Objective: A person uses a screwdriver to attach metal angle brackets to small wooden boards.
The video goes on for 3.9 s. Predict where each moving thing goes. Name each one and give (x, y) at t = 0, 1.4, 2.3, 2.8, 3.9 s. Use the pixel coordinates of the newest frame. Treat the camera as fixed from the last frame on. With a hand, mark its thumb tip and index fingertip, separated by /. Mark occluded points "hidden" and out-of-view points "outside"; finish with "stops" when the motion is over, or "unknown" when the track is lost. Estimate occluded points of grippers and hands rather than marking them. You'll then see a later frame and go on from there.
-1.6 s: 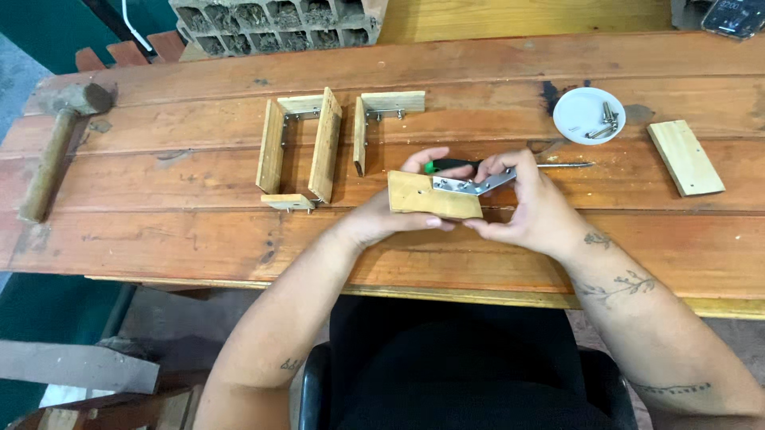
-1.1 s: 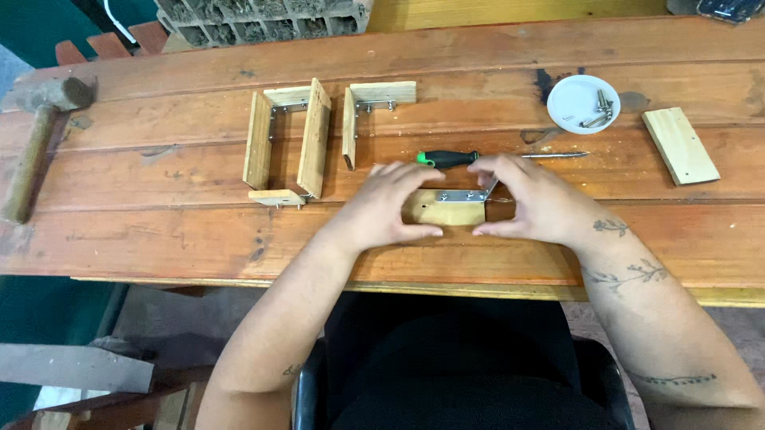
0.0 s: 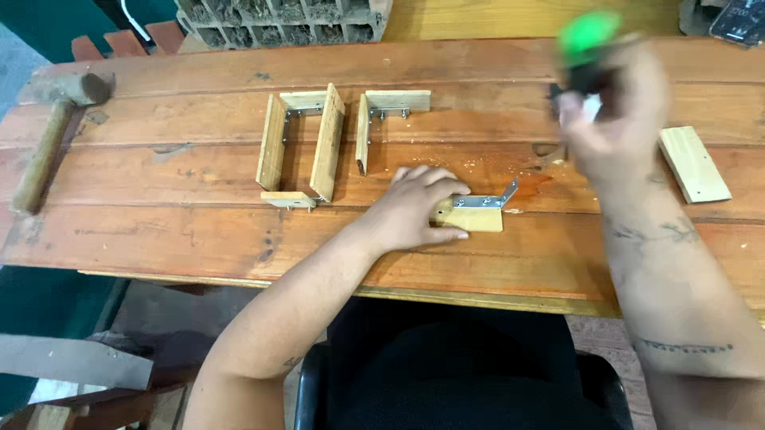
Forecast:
green and black screwdriver: (583, 74) (524, 114) (543, 125) (556, 119) (541, 117)
left hand: (466, 238)/(470, 194) (484, 241)/(486, 198) (485, 242)/(484, 202) (484, 243)/(485, 200) (485, 211)/(487, 202)
right hand: (534, 105)/(551, 90) (519, 102)/(551, 34) (573, 89)/(558, 67) (633, 65)/(593, 46) (558, 96)/(587, 59)

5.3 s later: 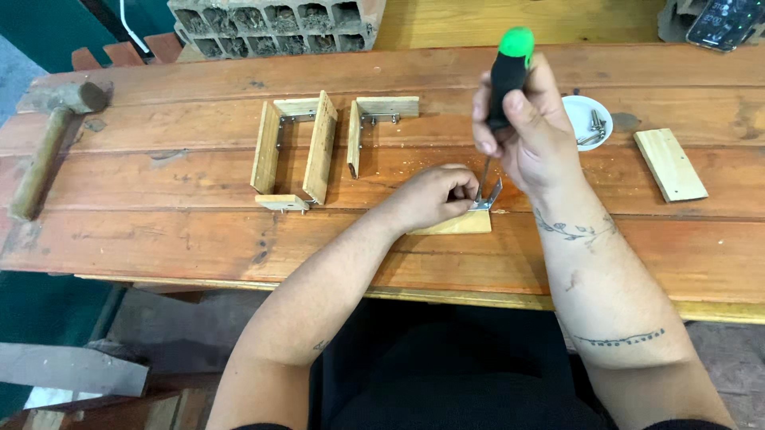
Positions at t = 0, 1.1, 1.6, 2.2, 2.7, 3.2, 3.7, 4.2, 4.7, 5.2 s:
green and black screwdriver: (501, 110) (509, 105) (576, 92) (505, 106) (497, 115) (507, 130) (507, 130) (507, 130) (502, 143) (501, 113)
small metal screw: (477, 202) (478, 199) (477, 198) (460, 164) (445, 151) (450, 162) (447, 160) (574, 115) hidden hidden
left hand: (470, 206)/(469, 202) (474, 207)/(472, 201) (473, 204)/(477, 200) (457, 174)/(454, 171) (440, 157)/(442, 157) (443, 171)/(444, 147) (442, 169)/(437, 146) (461, 192)/(459, 194) (449, 176)/(458, 167) (433, 157)/(443, 153)
right hand: (506, 103)/(509, 82) (532, 83)/(494, 72) (630, 49)/(593, 57) (515, 81)/(549, 69) (506, 98)/(543, 74) (462, 131)/(456, 116) (450, 168)/(446, 155) (579, 117)/(569, 116) (527, 120)/(525, 118) (504, 111)/(524, 100)

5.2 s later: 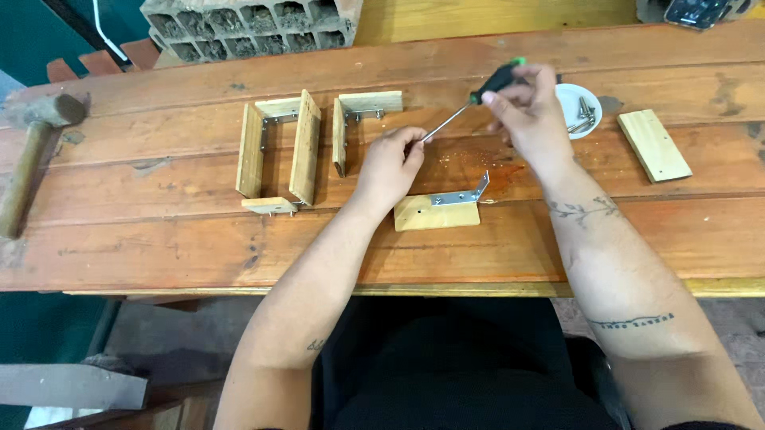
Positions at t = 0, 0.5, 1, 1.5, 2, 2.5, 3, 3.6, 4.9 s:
small yellowish wooden board with holes: (438, 213) (439, 210) (453, 199) stops
green and black screwdriver: (476, 99) (533, 85) (536, 103) (512, 100) (445, 108) (460, 102) (444, 121) (455, 131) (462, 109)
left hand: (417, 149)/(427, 144) (432, 217)/(434, 185) (440, 221)/(445, 184) (450, 207)/(449, 186) (450, 221)/(447, 184) (448, 221)/(447, 185) stops
right hand: (484, 98)/(505, 86) (549, 56)/(619, 16) (557, 72)/(651, 20) (517, 72)/outside (461, 46)/(484, 15) (444, 40)/(488, 8) (453, 39)/(452, 25) (453, 51)/(439, 62) (494, 52)/(442, 38)

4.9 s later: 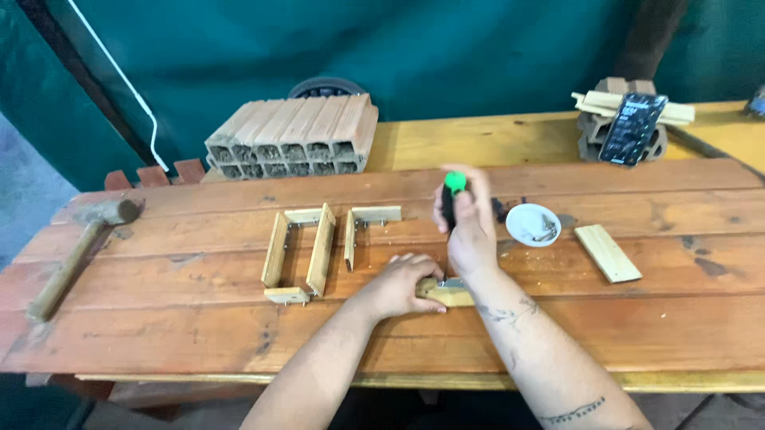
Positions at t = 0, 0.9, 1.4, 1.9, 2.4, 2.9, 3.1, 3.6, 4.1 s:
metal angle bracket: (454, 283) (454, 283) (454, 283) (454, 283) (454, 283) (454, 283) (454, 283) (470, 280) (460, 200)
green and black screwdriver: (451, 221) (461, 219) (517, 207) (468, 246) (452, 244) stops
small metal screw: (443, 282) (440, 283) (443, 286) (435, 280) (444, 281) (525, 223) hidden hidden hidden
left hand: (443, 312)/(441, 281) (443, 301)/(441, 281) (439, 292)/(444, 286) (437, 287)/(435, 279) (442, 284)/(440, 277) (441, 306)/(442, 282) (439, 302)/(442, 282) (447, 305)/(442, 279) (447, 331)/(449, 291)
right hand: (471, 185)/(435, 174) (476, 185)/(471, 166) (555, 195)/(577, 195) (483, 273)/(478, 251) (446, 281)/(449, 277) (520, 226)/(518, 224) (525, 215)/(529, 211) (478, 279)/(476, 272) (481, 212)/(483, 206)

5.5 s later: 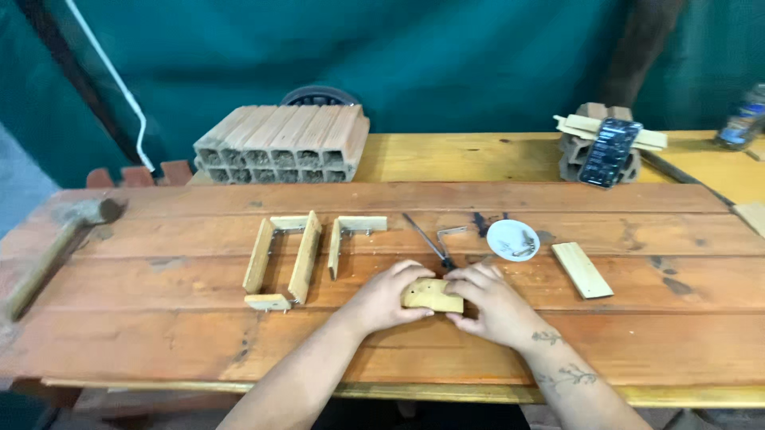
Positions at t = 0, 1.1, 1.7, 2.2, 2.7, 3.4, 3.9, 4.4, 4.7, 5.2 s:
small yellowish wooden board with holes: (433, 295) (563, 253) (552, 262) stops
green and black screwdriver: (438, 251) (438, 251) (438, 251) (438, 251) (440, 256) (492, 239) (458, 231) (442, 230) (438, 230) (421, 232)
L-shaped two-board wooden assembly: (348, 233) (348, 233) (347, 234) (398, 285) (412, 292) stops
left hand: (429, 314)/(433, 277) (405, 307)/(403, 297) (334, 284)/(336, 262) (377, 289)/(367, 235) (396, 317)/(389, 245) (398, 311)/(405, 270) (396, 312)/(397, 281) stops
right hand: (448, 316)/(443, 291) (544, 278)/(562, 265) (377, 231)/(375, 226) (430, 288)/(418, 271) (460, 285)/(459, 275) (506, 230)/(511, 222) (479, 199)/(487, 191) (448, 199)/(466, 181) (446, 197)/(466, 180) (416, 197)/(439, 199)

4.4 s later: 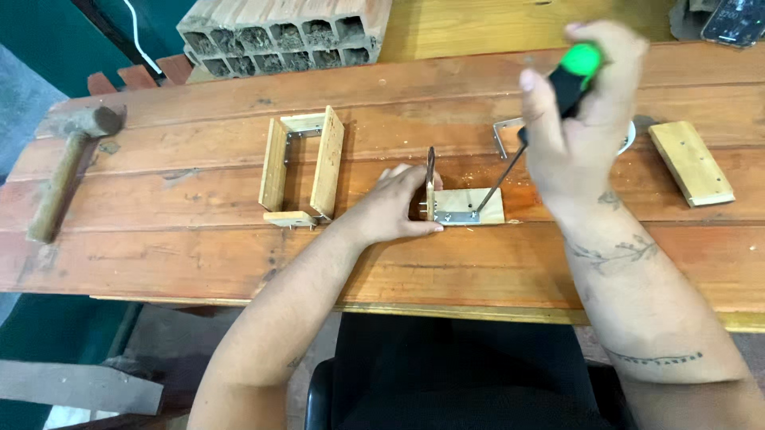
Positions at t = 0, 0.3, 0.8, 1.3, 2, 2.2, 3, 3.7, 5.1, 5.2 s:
green and black screwdriver: (535, 125) (529, 125) (499, 127) (512, 121) (524, 128) (531, 126) (521, 129) (516, 138) (497, 157) (497, 157)
small metal screw: (475, 215) (474, 215) (473, 216) (472, 218) (474, 218) (473, 217) (472, 217) (472, 217) (481, 199) (524, 175)
right hand: (531, 71)/(570, 33) (529, 67)/(569, 30) (475, 72)/(514, 71) (515, 60)/(547, 23) (572, 46)/(566, 23) (591, 58)/(550, 51) (573, 85)/(553, 63) (530, 152)/(555, 127) (485, 206)/(482, 198) (525, 182)/(519, 172)

